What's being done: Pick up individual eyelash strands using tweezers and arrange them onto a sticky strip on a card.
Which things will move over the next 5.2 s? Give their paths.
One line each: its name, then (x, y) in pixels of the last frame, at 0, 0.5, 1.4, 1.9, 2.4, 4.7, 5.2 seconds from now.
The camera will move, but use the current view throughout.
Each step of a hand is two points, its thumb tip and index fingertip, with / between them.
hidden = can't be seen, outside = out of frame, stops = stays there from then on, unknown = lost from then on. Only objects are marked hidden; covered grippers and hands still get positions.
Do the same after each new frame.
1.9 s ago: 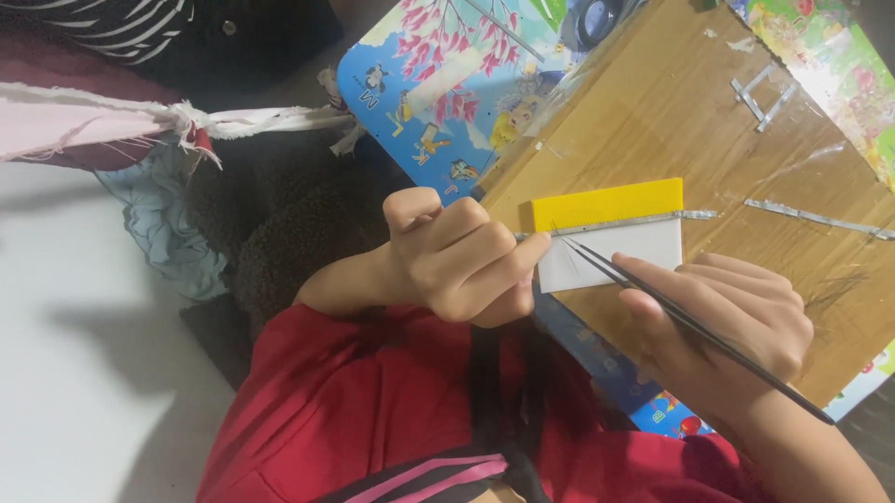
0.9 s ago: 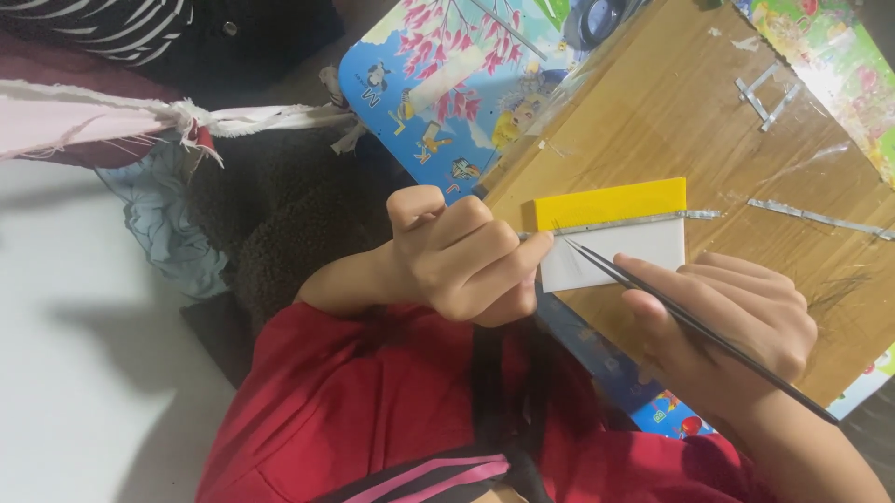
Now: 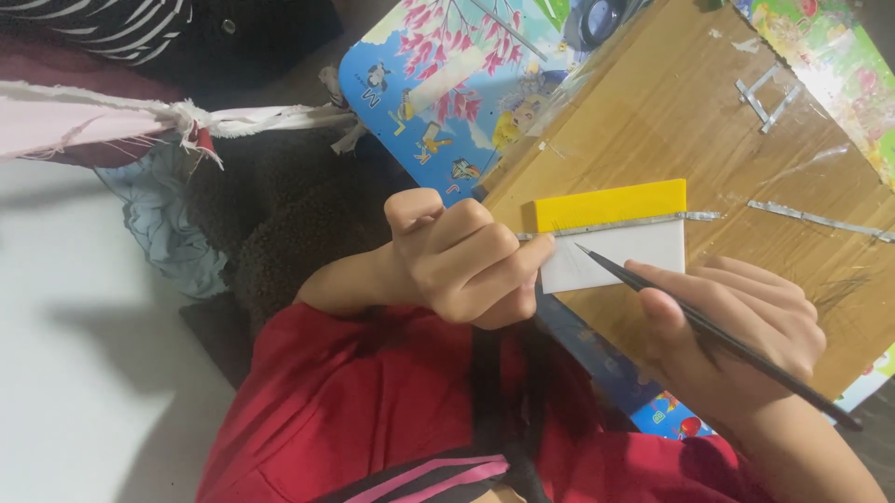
black tweezers: (717, 334) (742, 313) (752, 295) (747, 293) (746, 292) (791, 410) (716, 337)
left hand: (514, 266)/(541, 239) (504, 263)/(538, 241) (518, 280)/(548, 246) (519, 277)/(546, 245) (519, 269)/(546, 241) (508, 344)/(555, 273) (510, 316)/(547, 257)
right hand: (654, 296)/(635, 276) (689, 277)/(661, 328) (705, 264)/(657, 317) (696, 266)/(655, 308) (695, 264)/(647, 309) (734, 396)/(694, 323) (636, 312)/(624, 275)

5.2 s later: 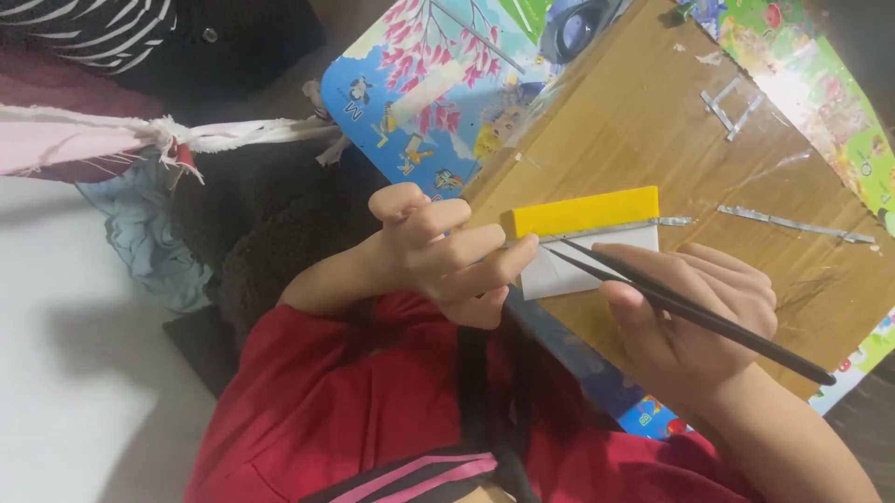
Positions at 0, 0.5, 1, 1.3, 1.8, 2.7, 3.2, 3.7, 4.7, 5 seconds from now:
black tweezers: (691, 312) (681, 327) (685, 328) (690, 325) (727, 326) (733, 353) (838, 433) outside outside outside
left hand: (494, 299)/(530, 242) (490, 284)/(528, 239) (487, 287)/(528, 241) (489, 286)/(532, 242) (508, 378)/(565, 389) outside (468, 291)/(491, 285) (455, 269)/(493, 251) (452, 271)/(496, 250) (445, 272)/(494, 247)
right hand: (615, 290)/(604, 258) (607, 303)/(598, 271) (609, 308)/(604, 271) (615, 305)/(603, 271) (651, 306)/(622, 279) (705, 359)/(660, 285) (803, 440)/(769, 325) (864, 449)/(865, 393) (835, 376)/(849, 351) (842, 382)/(842, 371)

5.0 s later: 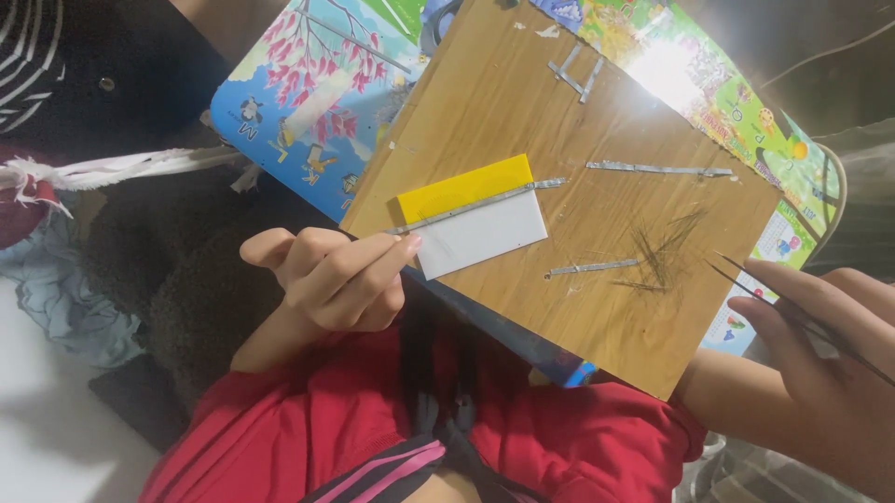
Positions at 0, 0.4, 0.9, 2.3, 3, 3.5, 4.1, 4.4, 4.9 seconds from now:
black tweezers: (819, 327) (822, 334) (817, 333) (840, 292) (833, 201) (796, 228) (781, 300) (769, 316) (723, 318)
right hand: (748, 303)/(746, 293) (743, 309)/(748, 278) (738, 305)/(738, 277) (769, 286)/(741, 275) (760, 184)/(747, 202) (712, 211)/(711, 200) (690, 282)/(705, 248) (679, 300)/(693, 258) (617, 298)/(646, 256)

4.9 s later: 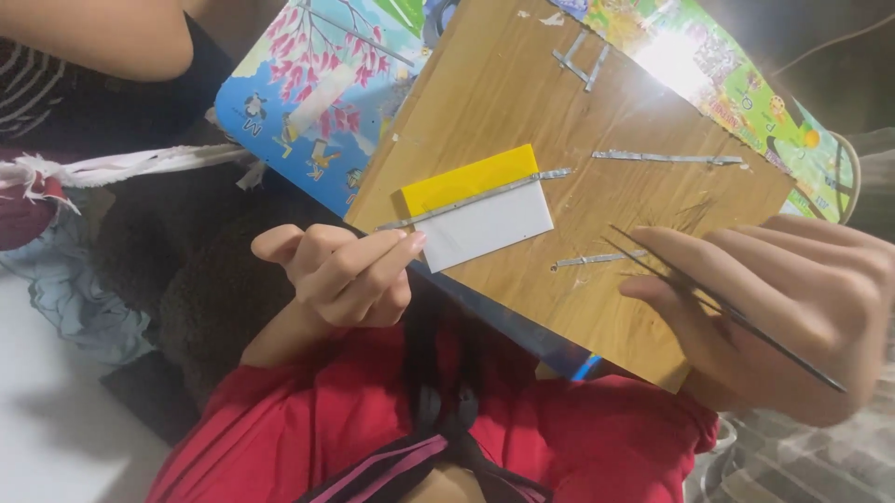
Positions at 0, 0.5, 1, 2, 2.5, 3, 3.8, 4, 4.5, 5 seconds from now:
black tweezers: (724, 309) (735, 318) (794, 343) (783, 335) (772, 319) (767, 318) (825, 348) (835, 331) (824, 247) (793, 163)
left hand: (374, 266)/(418, 238) (377, 267)/(419, 241) (429, 336)/(467, 308) outside outside outside outside outside outside outside
right hand: (616, 290)/(646, 247) (640, 274)/(657, 280) (737, 323)/(730, 302) (691, 319)/(712, 313) (685, 312)/(703, 305) (684, 317)/(700, 308) (750, 341)/(745, 316) (762, 320)/(749, 309) (739, 237)/(716, 254) (714, 151)/(709, 222)

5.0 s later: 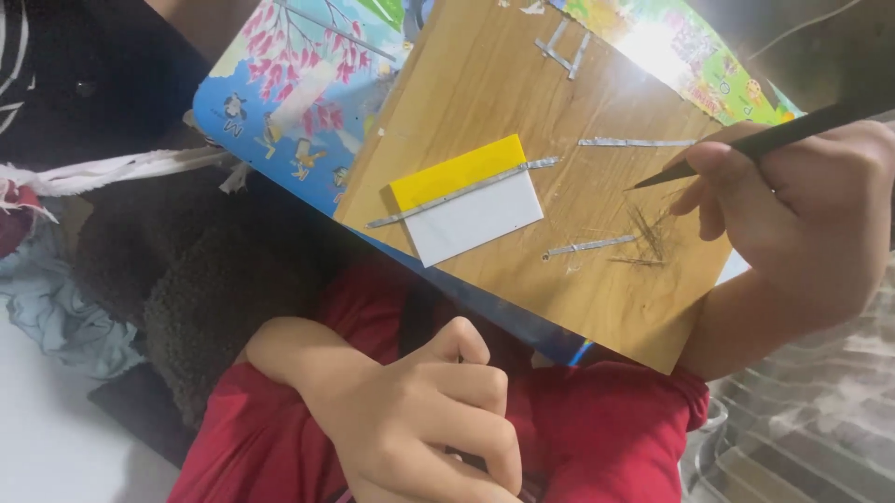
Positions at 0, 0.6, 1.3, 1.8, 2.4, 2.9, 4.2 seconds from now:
black tweezers: (769, 140) (686, 26) (647, 62) (648, 108) (652, 107) (648, 107) (619, 192)
left hand: outside/(504, 501) (443, 497)/(483, 491) (389, 501)/(511, 431) (474, 266)/(491, 263) (490, 225)/(494, 213) (473, 218)/(480, 218) (429, 216)/(431, 213)
right hand: (694, 132)/(691, 202) (686, 3)/(647, 80) (585, 85)/(599, 145) (576, 117)/(601, 237) (601, 92)/(603, 234) (593, 97)/(602, 227) (565, 204)/(527, 186)

